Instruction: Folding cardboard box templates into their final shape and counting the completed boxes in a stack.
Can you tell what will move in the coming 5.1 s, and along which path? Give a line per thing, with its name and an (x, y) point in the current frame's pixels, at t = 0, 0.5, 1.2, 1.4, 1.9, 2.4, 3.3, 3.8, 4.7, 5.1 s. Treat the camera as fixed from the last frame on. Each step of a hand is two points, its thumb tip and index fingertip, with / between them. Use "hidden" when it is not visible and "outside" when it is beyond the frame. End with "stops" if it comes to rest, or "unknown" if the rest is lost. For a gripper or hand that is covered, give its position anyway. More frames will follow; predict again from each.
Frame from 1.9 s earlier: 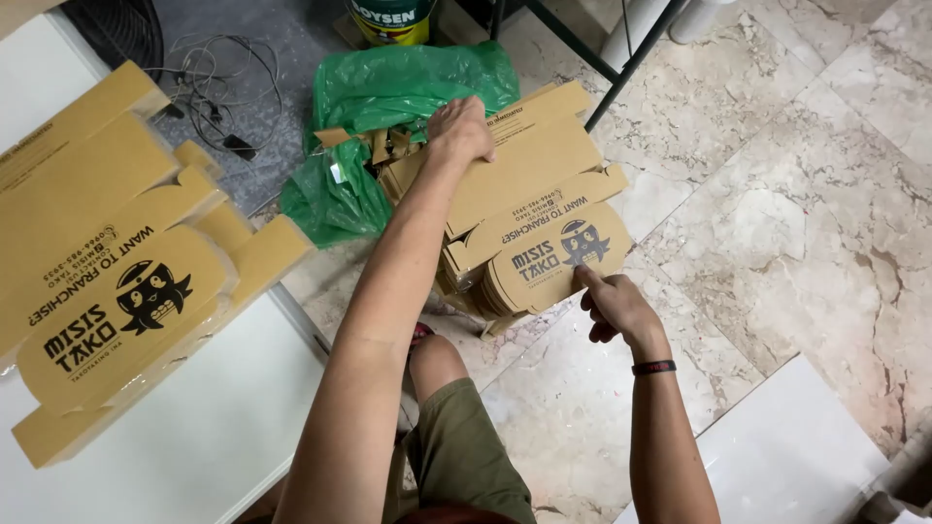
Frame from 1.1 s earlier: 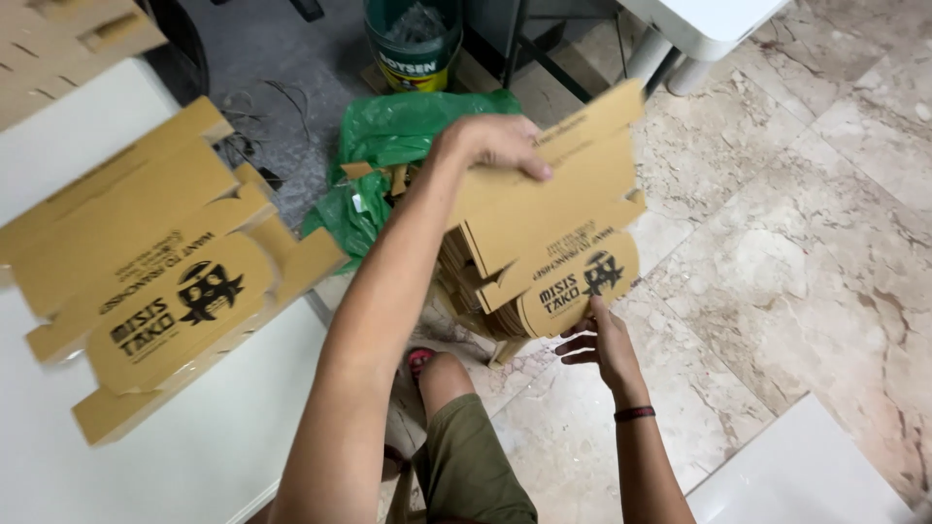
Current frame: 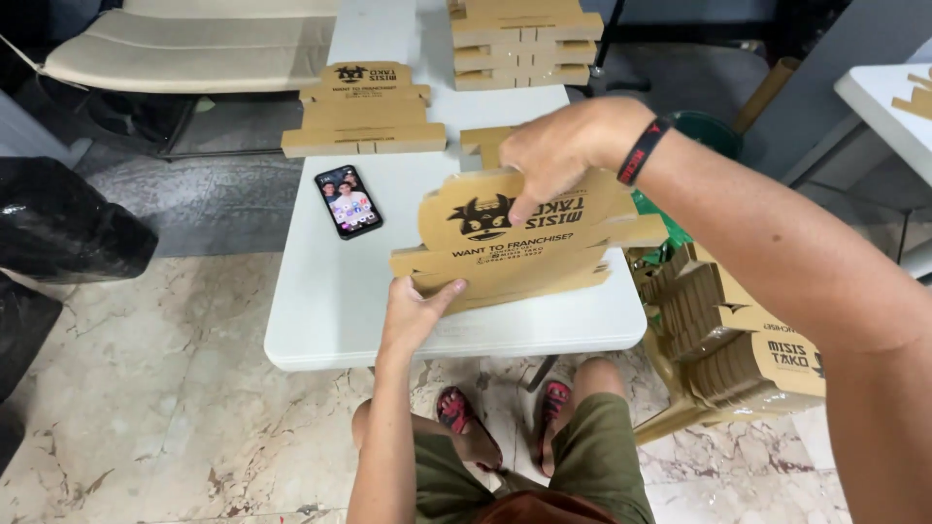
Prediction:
bunch of flat brown cardboard box templates: (517, 247) (492, 225) (517, 244) (482, 300) (462, 473) (463, 472) (462, 493) (453, 517) (451, 504) (452, 508)
left hand: (465, 282)/(462, 270) (444, 267)/(426, 251) (361, 345)/(382, 302) (430, 321)/(401, 330) (420, 469)/(417, 455) (396, 476)/(389, 464) (394, 418)/(392, 461) (299, 472)/(328, 511) (307, 472)/(342, 508) (303, 478)/(340, 512)
right hand: (507, 228)/(522, 180) (511, 205)/(516, 163) (567, 219)/(568, 227) (577, 278)/(612, 303) (531, 396)/(520, 345) (481, 401)/(515, 426) (450, 463)/(496, 454) (521, 512)/(501, 502) (517, 491)/(491, 472) (512, 507)/(489, 479)

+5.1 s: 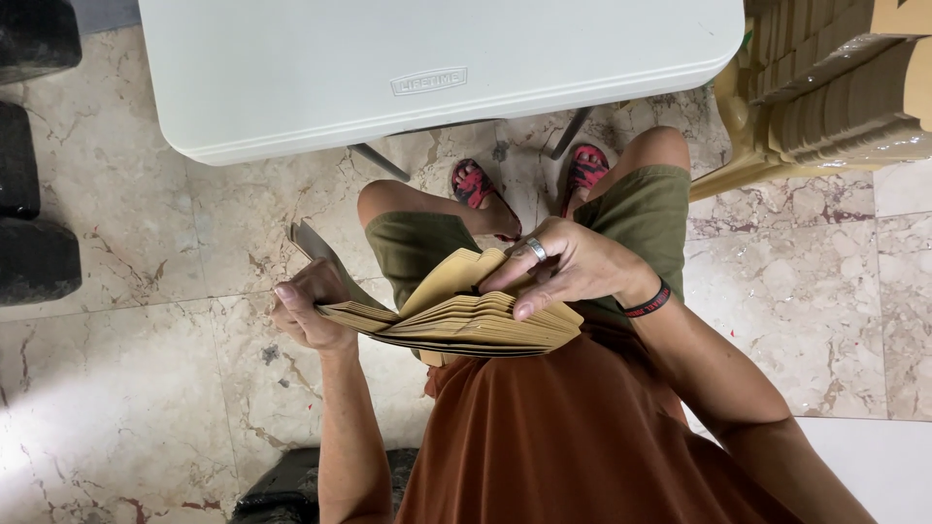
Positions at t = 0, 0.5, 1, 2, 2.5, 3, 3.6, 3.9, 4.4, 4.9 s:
bunch of flat brown cardboard box templates: (449, 313) (447, 308) (446, 309) (486, 284) (563, 265) (592, 251) (655, 214) (649, 225) (637, 230) (643, 238)
left hand: (280, 291)/(336, 315) (280, 289)/(331, 314) (280, 287)/(332, 313) (283, 185)/(343, 239) (326, 132)/(388, 196) (331, 94)/(405, 167) (409, 17)/(472, 105) (384, 40)/(449, 133) (362, 62)/(424, 145) (368, 72)/(433, 158)
right hand: (514, 318)/(485, 289) (517, 319)/(473, 287) (512, 310)/(480, 282) (541, 255)/(507, 209) (629, 269)/(598, 205) (695, 272)/(674, 201) (818, 282)/(759, 164) (746, 322)/(729, 192) (746, 302)/(720, 180) (738, 326)/(720, 207)

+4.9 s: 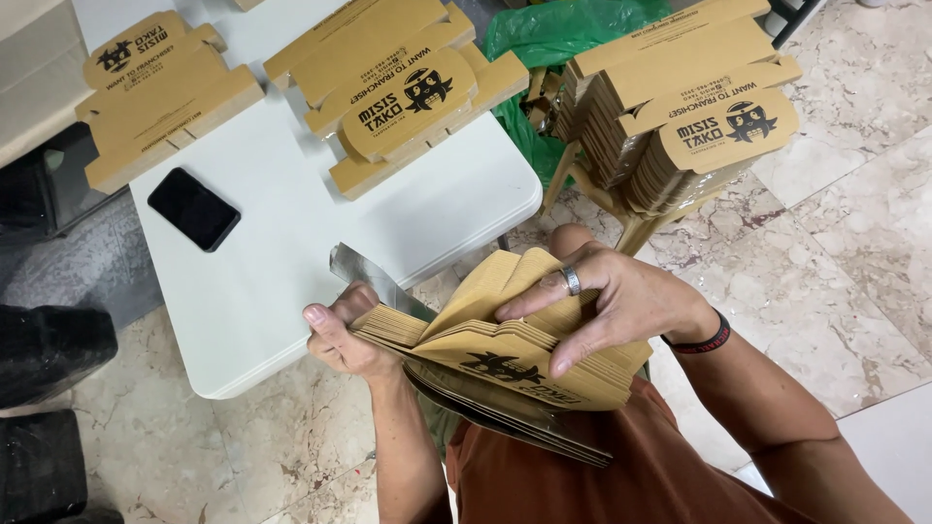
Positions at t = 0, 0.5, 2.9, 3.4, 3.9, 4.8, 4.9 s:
bunch of flat brown cardboard box templates: (502, 344) (579, 318) hidden (678, 107) (372, 75) (378, 78) (380, 78)
left hand: (312, 314)/(371, 343) (541, 206)/(533, 244) (657, 51)/(652, 4) (481, 210)/(521, 164) (302, 168)/(277, 135) (328, 183)/(325, 190) (334, 190)/(327, 193)
right hand: (559, 379)/(508, 319) (644, 293)/(629, 265) unknown

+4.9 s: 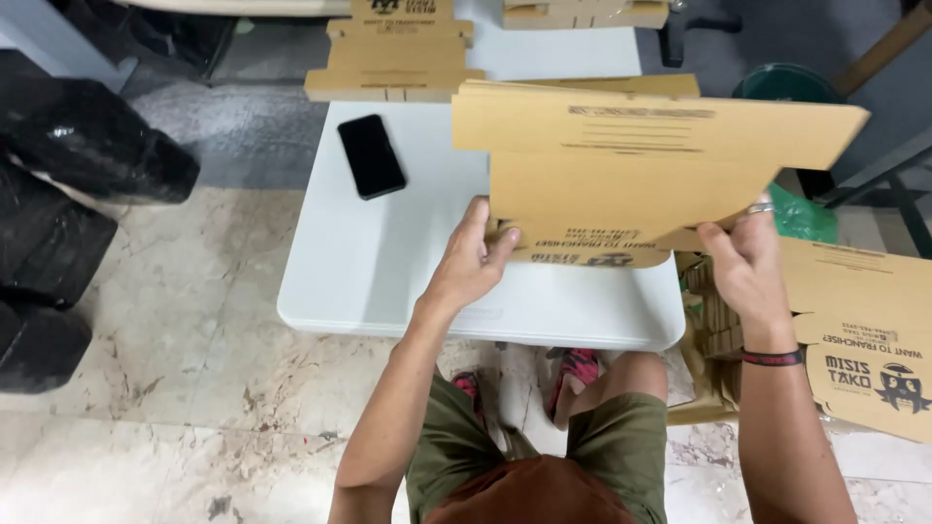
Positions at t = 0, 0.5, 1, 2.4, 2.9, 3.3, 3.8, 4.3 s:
bunch of flat brown cardboard box templates: (626, 175) (617, 100) (593, 141) stops
left hand: (513, 230)/(502, 226) (526, 113)/(521, 102) (540, 147)/(508, 151) outside unknown
right hand: (706, 219)/(717, 184) (727, 84)/(717, 78) (663, 130)/(677, 133) (825, 327)/(881, 307) (828, 412)/(883, 399) (836, 414)/(882, 406) (889, 457)/(912, 467) (897, 400)/(904, 421)

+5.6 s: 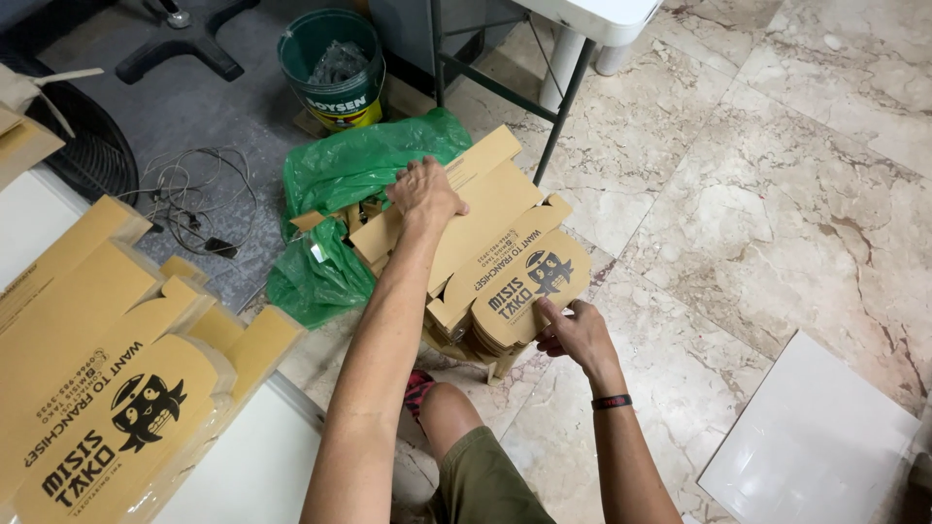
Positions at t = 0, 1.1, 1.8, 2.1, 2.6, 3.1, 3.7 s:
bunch of flat brown cardboard box templates: (481, 240) (555, 326) (584, 415) (671, 410) outside outside outside
left hand: (466, 212)/(428, 167) (534, 280)/(511, 279) outside unknown
right hand: (533, 295)/(557, 313) (623, 364)/(609, 340) (686, 441)/(642, 387) (766, 459)/(752, 400) (602, 477)/(594, 382) outside outside

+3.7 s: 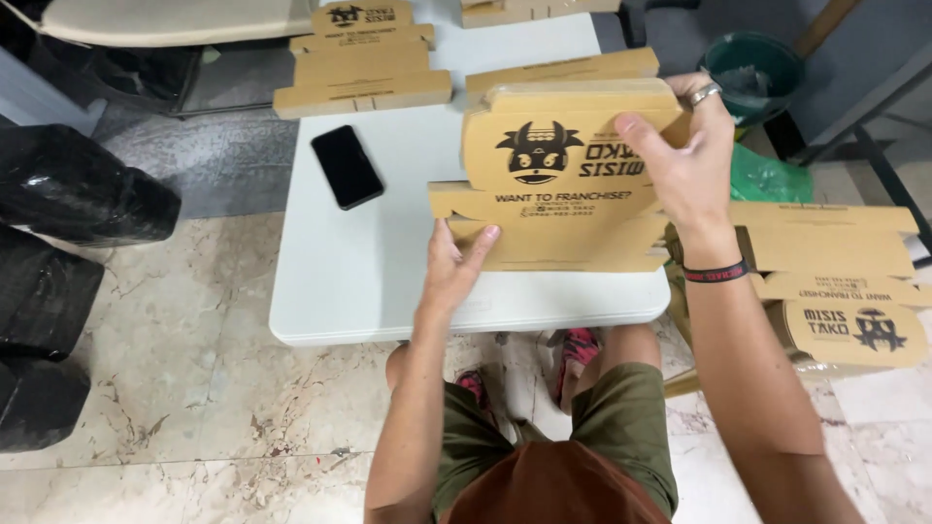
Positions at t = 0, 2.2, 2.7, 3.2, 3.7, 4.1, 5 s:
bunch of flat brown cardboard box templates: (561, 186) (386, 214) (408, 202) (399, 195) (460, 281) (655, 321) (515, 419)
left hand: (497, 227)/(472, 213) (429, 191)/(464, 183) (357, 268)/(329, 248) (372, 252)/(348, 230) (384, 341)/(376, 335) (543, 358)/(552, 337) (448, 369)/(459, 345)
right hand: (625, 113)/(650, 93) (392, 162)/(401, 99) (444, 167)/(439, 122) (434, 95)/(445, 119) (459, 290)/(488, 286) unknown

